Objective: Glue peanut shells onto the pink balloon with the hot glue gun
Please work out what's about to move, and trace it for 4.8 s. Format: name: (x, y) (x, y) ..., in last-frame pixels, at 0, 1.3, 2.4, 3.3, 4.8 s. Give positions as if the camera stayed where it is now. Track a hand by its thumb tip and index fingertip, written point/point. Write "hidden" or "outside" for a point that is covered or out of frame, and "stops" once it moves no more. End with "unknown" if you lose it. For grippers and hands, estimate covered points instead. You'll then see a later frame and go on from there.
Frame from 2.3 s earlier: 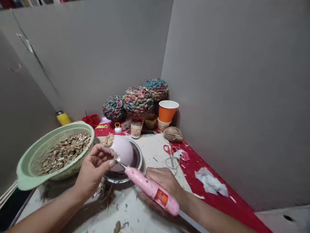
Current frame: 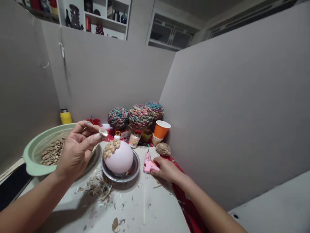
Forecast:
pink hot glue gun: (149, 164) (152, 152) stops
pink balloon with peanut shells: (119, 157) (122, 157) (122, 154) (121, 158) (124, 163)
peanut shell: (103, 132) (116, 142) hidden (123, 145) (124, 154)
left hand: (101, 135)/(91, 129) (114, 143)/(110, 139) (123, 151)/(126, 151) (120, 146)/(123, 144) (120, 148)/(121, 142)
right hand: (152, 171)/(154, 168) (125, 158)/(123, 132) (122, 158)/(125, 131) (123, 160)/(126, 133) (129, 157)/(124, 156)

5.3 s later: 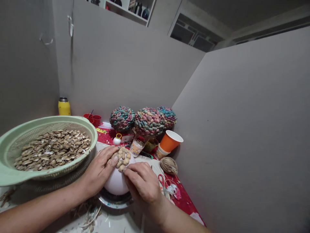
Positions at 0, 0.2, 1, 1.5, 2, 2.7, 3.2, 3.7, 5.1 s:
pink hot glue gun: (159, 173) (159, 173) (159, 173) (159, 173) (159, 173) (159, 173) (159, 173) (162, 192) (158, 154)
pink balloon with peanut shells: (119, 173) (119, 173) (117, 169) (116, 167) (116, 166) (114, 170) (113, 165) (113, 165) (117, 166)
peanut shell: (122, 168) (122, 168) (121, 163) (121, 161) (120, 159) hidden hidden hidden hidden
left hand: (116, 157)/(119, 150) (117, 158)/(120, 149) (113, 155)/(114, 146) (118, 164)/(115, 145) (117, 161)/(114, 145) (107, 150)/(109, 135) unknown
right hand: (129, 176)/(121, 173) (128, 177)/(120, 174) (128, 168)/(131, 147) (125, 164)/(127, 144) (124, 162)/(125, 145) (151, 166)/(149, 159) (155, 196)/(152, 181) (161, 199)/(153, 172) (138, 150)/(136, 149)

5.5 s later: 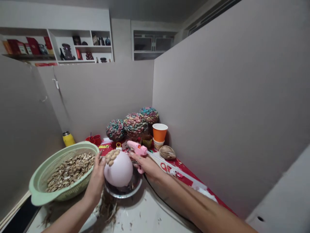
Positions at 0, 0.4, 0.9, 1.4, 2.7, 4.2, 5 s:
pink hot glue gun: (138, 149) (144, 155) (147, 158) (147, 156) (145, 163) (148, 161) (147, 160)
left hand: (103, 158)/(103, 151) (106, 155)/(107, 151) (108, 156)/(109, 149) (104, 156)/(107, 151) (21, 127)/(36, 132) (84, 164)/(90, 161) unknown
right hand: (129, 152)/(128, 153) (135, 158)/(133, 159) (138, 159)/(135, 159) (138, 159)/(135, 162) (134, 165)/(132, 159) (137, 163)/(136, 161) (136, 163)/(136, 166)

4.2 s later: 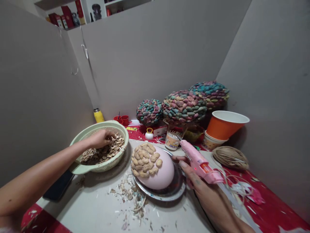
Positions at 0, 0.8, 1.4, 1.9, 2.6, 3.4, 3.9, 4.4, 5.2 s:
pink hot glue gun: (200, 164) (199, 163) (198, 163) (198, 163) (212, 177) (241, 208) (222, 218) (229, 227) outside
peanut shell: hidden hidden (104, 135) (103, 135) (121, 140) (194, 199) (190, 212) (183, 220) (146, 180)
right hand: (180, 162)/(175, 156) (179, 162)/(176, 164) (179, 164)/(176, 160) (178, 165)/(177, 166) unknown

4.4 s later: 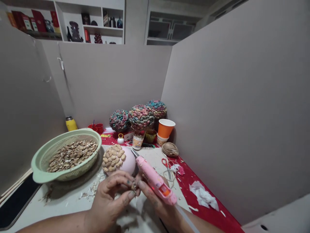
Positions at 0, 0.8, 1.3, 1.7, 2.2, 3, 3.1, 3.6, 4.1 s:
pink hot glue gun: (155, 181) (150, 188) (145, 193) stops
peanut shell: (134, 186) (113, 168) (112, 169) (112, 168) (113, 170) stops
left hand: (134, 194)/(132, 191) (113, 171)/(111, 166) (113, 171)/(110, 166) (113, 170)/(109, 166) (114, 171)/(111, 168) (116, 173)/(114, 168) (116, 173)/(114, 169) (115, 173)/(112, 168) (115, 173)/(111, 167)
right hand: (139, 182)/(138, 186) (143, 196)/(139, 196) (133, 200)/(140, 197) (134, 198)/(140, 200) (133, 198)/(140, 199) (133, 201)/(141, 199) (135, 201)/(141, 199) (135, 200)/(139, 198) (134, 200)/(141, 199)

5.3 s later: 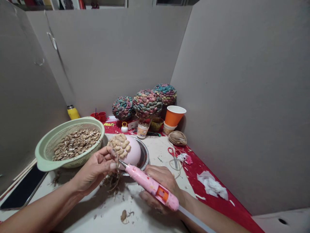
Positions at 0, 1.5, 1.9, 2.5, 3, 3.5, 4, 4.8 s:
pink hot glue gun: (152, 186) (150, 189) (150, 190) (150, 189) (149, 187) (149, 185) (158, 182) (156, 158)
peanut shell: (117, 162) (117, 159) (118, 160) (118, 158) (117, 160) (119, 163) (115, 161) (101, 149)
left hand: (118, 165)/(114, 157) (115, 161)/(111, 154) (117, 161)/(113, 154) (116, 161)/(112, 154) (116, 162)/(113, 155) (119, 165)/(115, 158) (114, 161)/(110, 153) (99, 149)/(93, 144)
right hand: (139, 189)/(150, 192) (139, 193)/(146, 194) (138, 193)/(148, 195) (138, 190)/(150, 195) (137, 187)/(150, 193) (137, 184)/(151, 192) (144, 181)/(155, 188) (159, 156)/(159, 151)

